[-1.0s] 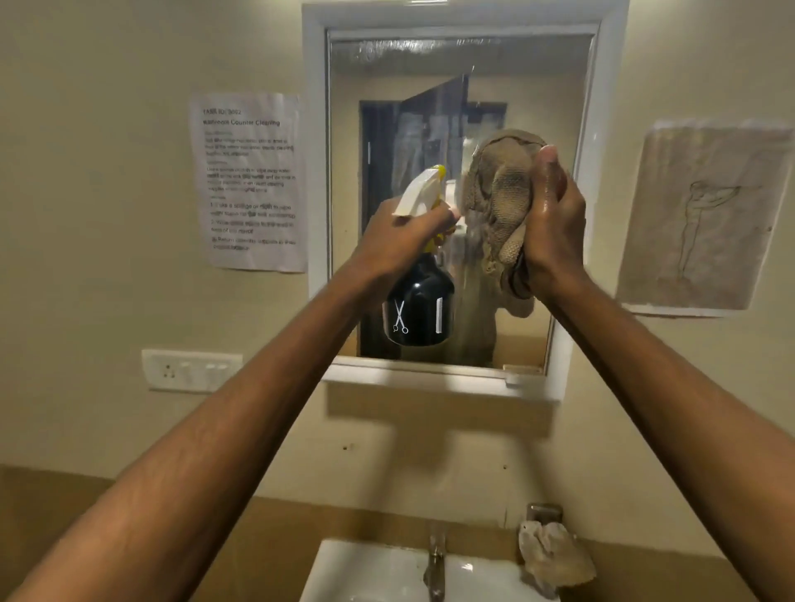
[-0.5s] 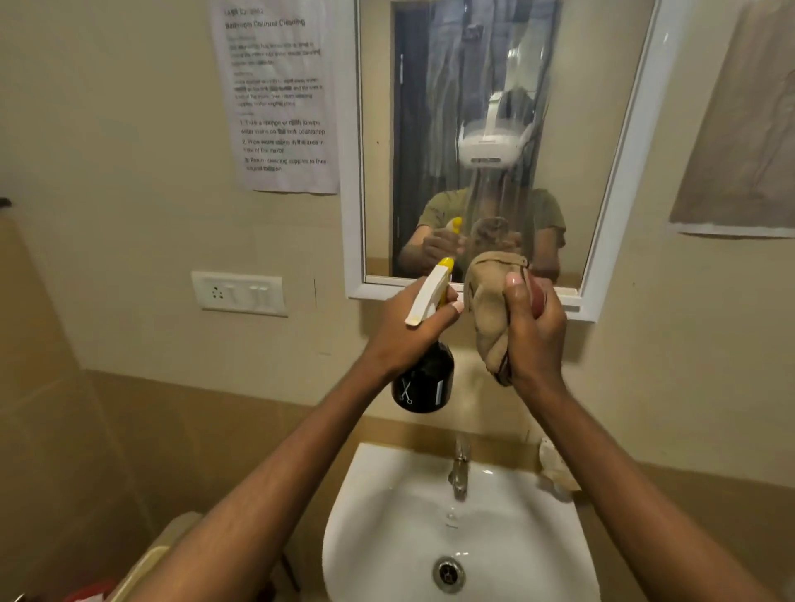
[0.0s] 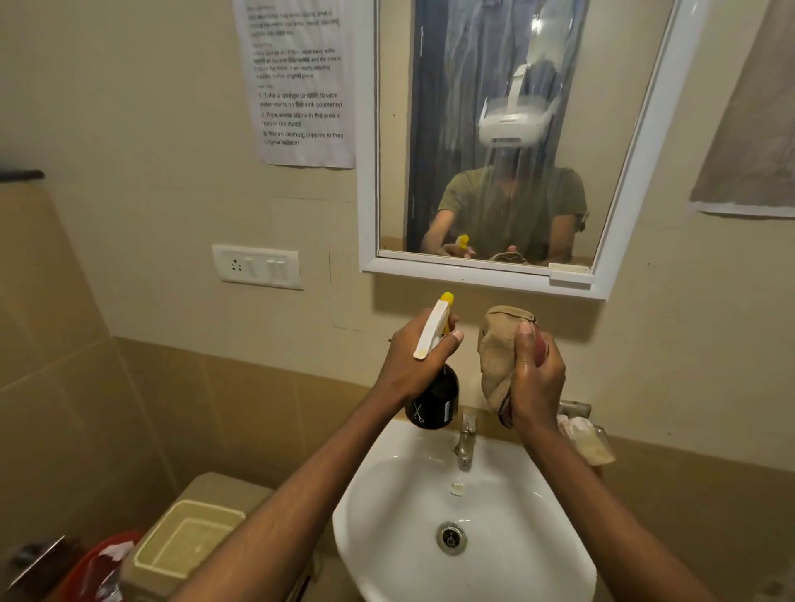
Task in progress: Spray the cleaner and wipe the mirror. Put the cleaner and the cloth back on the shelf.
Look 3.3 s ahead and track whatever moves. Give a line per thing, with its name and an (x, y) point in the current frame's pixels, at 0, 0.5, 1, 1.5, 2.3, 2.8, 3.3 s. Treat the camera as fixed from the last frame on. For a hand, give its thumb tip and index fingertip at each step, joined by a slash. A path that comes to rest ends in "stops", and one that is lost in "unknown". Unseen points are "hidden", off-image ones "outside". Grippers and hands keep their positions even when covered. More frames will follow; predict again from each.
black spray bottle with white trigger: (434, 372) (423, 394) (276, 405) (161, 429) (165, 517) (175, 524) (174, 533)
beige cleaning cloth: (502, 357) (487, 377) (342, 392) (225, 416) (195, 530) (196, 547) (191, 540)
left hand: (457, 331)/(456, 322) (443, 355)/(442, 346) (295, 366)/(297, 351) (181, 403)/(185, 402) (183, 506)/(178, 500) (186, 514)/(186, 502) (173, 546)/(173, 506)
right hand: (526, 325)/(514, 342) (510, 347)/(501, 368) (355, 356)/(354, 380) (236, 390)/(237, 407) (204, 499)/(215, 505) (209, 518)/(215, 521) (197, 519)/(211, 517)

